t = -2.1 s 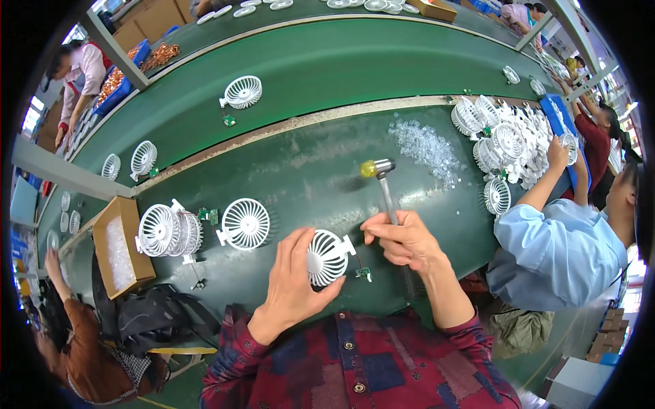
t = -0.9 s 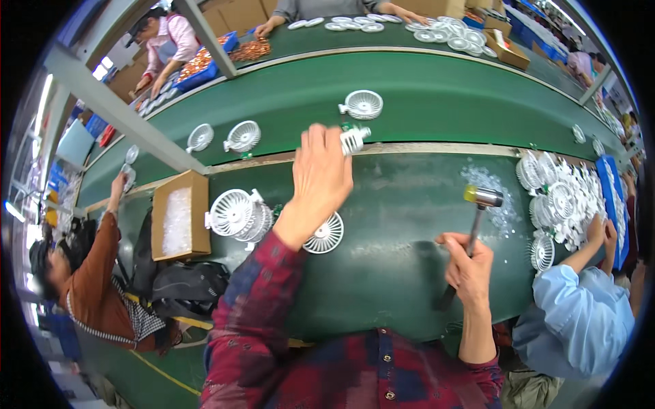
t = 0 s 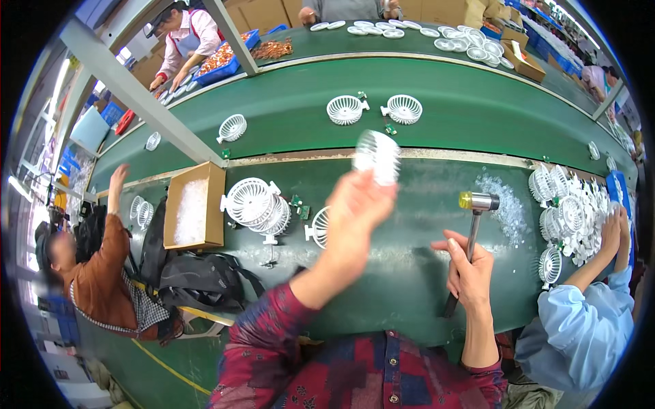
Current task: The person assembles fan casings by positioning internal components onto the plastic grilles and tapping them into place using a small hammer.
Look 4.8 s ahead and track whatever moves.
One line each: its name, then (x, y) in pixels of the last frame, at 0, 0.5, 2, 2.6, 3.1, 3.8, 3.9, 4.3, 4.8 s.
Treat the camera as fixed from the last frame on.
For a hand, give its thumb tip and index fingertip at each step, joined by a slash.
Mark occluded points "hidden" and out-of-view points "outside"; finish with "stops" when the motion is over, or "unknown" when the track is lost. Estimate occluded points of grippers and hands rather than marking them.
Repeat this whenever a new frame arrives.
small hammer with yellow tip: (474, 230) (467, 229) (438, 219) (420, 261) (411, 266) (412, 284) (440, 257) (428, 226) (455, 265)
white fan grille with wired board: (376, 158) (432, 243) (416, 235) (408, 232) (410, 246) (411, 269) (402, 274) (393, 261) (399, 259)
left hand: (387, 196)/(379, 172) (407, 275)/(415, 253) (408, 262)/(415, 256) (403, 258)/(405, 248) (392, 267)/(399, 268) (403, 273)/(407, 286) (393, 276)/(396, 283) (396, 287)/(403, 268) (394, 284)/(404, 266)
right hand: (453, 242)/(444, 239) (451, 249)/(447, 250) (430, 233)/(431, 228) (423, 286)/(425, 276) (425, 288)/(425, 278) (414, 295)/(418, 283) (421, 279)/(425, 276) (424, 245)/(430, 249) (450, 279)/(450, 270)

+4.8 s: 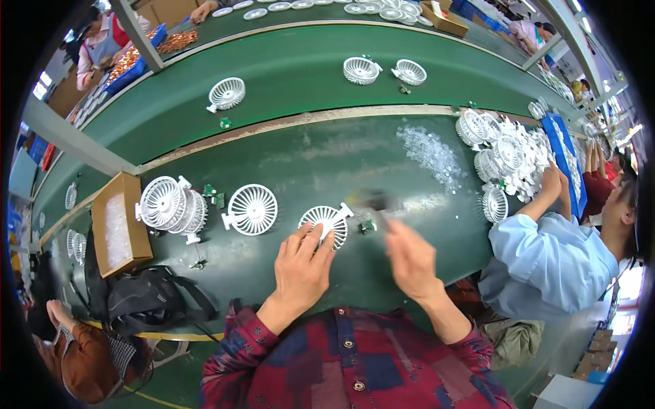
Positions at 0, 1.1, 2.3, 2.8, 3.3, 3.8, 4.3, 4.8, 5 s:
small hammer with yellow tip: (387, 222) (409, 198) (368, 224) (366, 214) (410, 171) (366, 202) (376, 180) (359, 171) (350, 166)
white fan grille with wired board: (323, 228) (318, 252) (317, 249) (322, 244) (255, 128) (248, 107) stops
white fan grille with wired board: (252, 210) (252, 210) (252, 210) (252, 210) (252, 210) (286, 215) (336, 213) (331, 209) (329, 205)
left hand: (327, 255)/(332, 235) (331, 269)/(320, 223) (331, 265)/(307, 219) (332, 255)/(308, 218) (267, 155)/(251, 126) (308, 224)/(277, 196) (303, 239)/(288, 208) (320, 228)/(342, 229) (327, 228)/(345, 225)
right hand: (384, 237)/(383, 228) (390, 226)/(385, 227) (351, 246)/(347, 240) (350, 233)/(349, 231) (387, 184)/(380, 177) (351, 219)/(344, 213) (361, 206)/(351, 205) (350, 188)/(343, 195) (339, 185)/(341, 193)

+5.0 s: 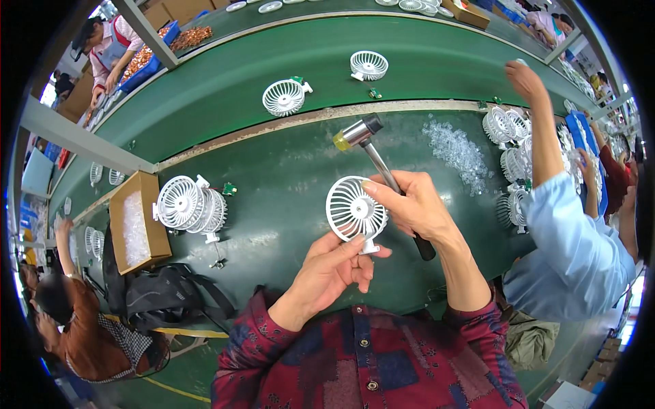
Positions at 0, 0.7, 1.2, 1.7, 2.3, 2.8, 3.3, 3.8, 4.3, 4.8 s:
small hammer with yellow tip: (380, 166) (358, 223) (359, 230) (442, 180) (367, 173) (391, 216) (433, 138) (446, 138) (396, 189) (395, 194)
white fan grille with wired board: (357, 209) (317, 195) (327, 191) (363, 205) (331, 229) (335, 226) (330, 234) (334, 239) (353, 246) (344, 248)
left hand: (354, 231)/(373, 228) (333, 225)/(335, 215) (345, 209)/(350, 211) (259, 220)/(222, 158) (344, 264)/(349, 239) (342, 263)/(350, 241) (343, 264)/(339, 237) (360, 259)/(333, 217) (362, 273)/(354, 222) (358, 272)/(347, 219)
right hand: (369, 187)/(370, 193) (363, 243)/(364, 231) (372, 231)/(367, 219) (402, 204)/(401, 199) (360, 201)/(366, 204) (399, 230)/(396, 212) (435, 152)/(438, 147) (440, 155)/(442, 154) (388, 211)/(376, 218) (379, 220)/(364, 229)

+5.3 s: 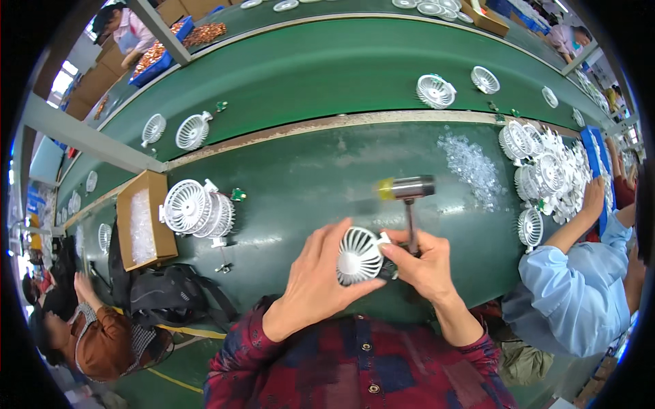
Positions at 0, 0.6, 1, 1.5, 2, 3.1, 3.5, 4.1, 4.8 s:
small hammer with yellow tip: (411, 220) (440, 198) (413, 209) (428, 186) (424, 196) (388, 229) (379, 229) (343, 269) (381, 200)
white fan grille with wired board: (358, 256) (400, 76) stops
white fan grille with wired board: (192, 132) (192, 132) (217, 114) (346, 193) (379, 235) (331, 209) (340, 221) (345, 221) (353, 241)
left hand: (369, 277)/(348, 226) (229, 130)/(209, 117) (225, 123)/(210, 114) (325, 233)/(336, 224) (332, 261)/(323, 218) (332, 230)/(351, 236) (346, 245)/(357, 243) (347, 239)/(362, 254) (362, 270)/(366, 249)
right hand: (385, 248)/(384, 237) (402, 221)/(401, 212) (401, 228)/(392, 229) (411, 212)/(402, 199) (411, 219)/(391, 211) (368, 271)/(372, 249) (382, 267)/(379, 251) (369, 274)/(359, 257) (384, 222)/(394, 226)

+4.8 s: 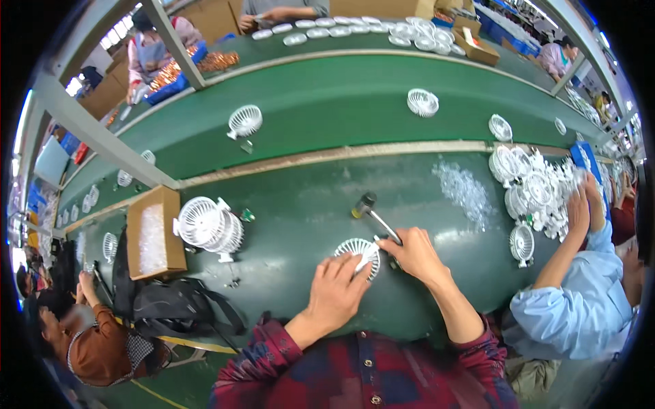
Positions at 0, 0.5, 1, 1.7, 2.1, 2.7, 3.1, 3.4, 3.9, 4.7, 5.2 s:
small hammer with yellow tip: (382, 223) (399, 259) (443, 173) (433, 180) (455, 182) (456, 182) (456, 182) hidden hidden (439, 199) (431, 218)
white fan grille with wired board: (357, 260) (356, 260) (354, 277) (353, 280) (391, 260) (391, 260) (391, 260) hidden hidden (363, 269) (351, 270)
left hand: (365, 285)/(369, 265) (365, 285)/(368, 267) (357, 295)/(354, 271) (351, 289)/(349, 266) (341, 336)/(171, 115) (298, 314)/(179, 117) (323, 301)/(235, 94) (330, 300)/(252, 78) (331, 302)/(266, 40) (375, 296)/(375, 257) (363, 289)/(343, 249)
right hand: (385, 243)/(394, 246) (415, 270)/(415, 256) (441, 184)/(444, 183) (438, 194)/(445, 192) (450, 195)/(450, 196) (450, 197)/(449, 199) (452, 195)/(454, 194) (449, 199)/(450, 194) (450, 197)/(454, 198) (427, 218)/(430, 220) (416, 242)/(412, 242)

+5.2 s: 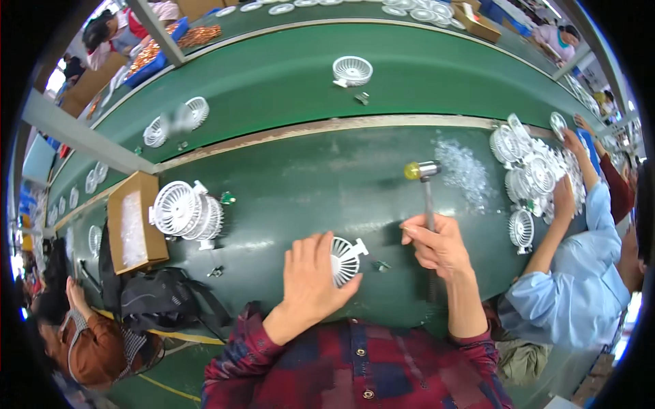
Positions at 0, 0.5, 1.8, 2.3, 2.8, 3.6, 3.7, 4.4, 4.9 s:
small hammer with yellow tip: (428, 200) (395, 219) (411, 205) (459, 193) (443, 197) (418, 201) (416, 199) (398, 192) (374, 246)
white fan grille with wired board: (338, 261) (354, 272) (340, 259) (353, 84) stops
white fan grille with wired board: (157, 131) (157, 131) (157, 131) (157, 131) (204, 104) (349, 247) (357, 245) (349, 229) (337, 211)
left hand: (352, 277)/(330, 234) (360, 291)/(348, 240) (356, 266)/(330, 221) (268, 115)/(248, 100) (221, 109)/(211, 109) (391, 275)/(393, 229) (370, 273)/(373, 238) (343, 238)/(358, 238) (333, 237)/(339, 229)
right hand: (411, 227)/(407, 226) (384, 241)/(373, 250) (381, 239)/(376, 233) (433, 207)/(426, 202) (421, 213)/(413, 213) (400, 221)/(392, 214) (402, 216)/(391, 218) (383, 208)/(377, 222) (360, 270)/(354, 263)

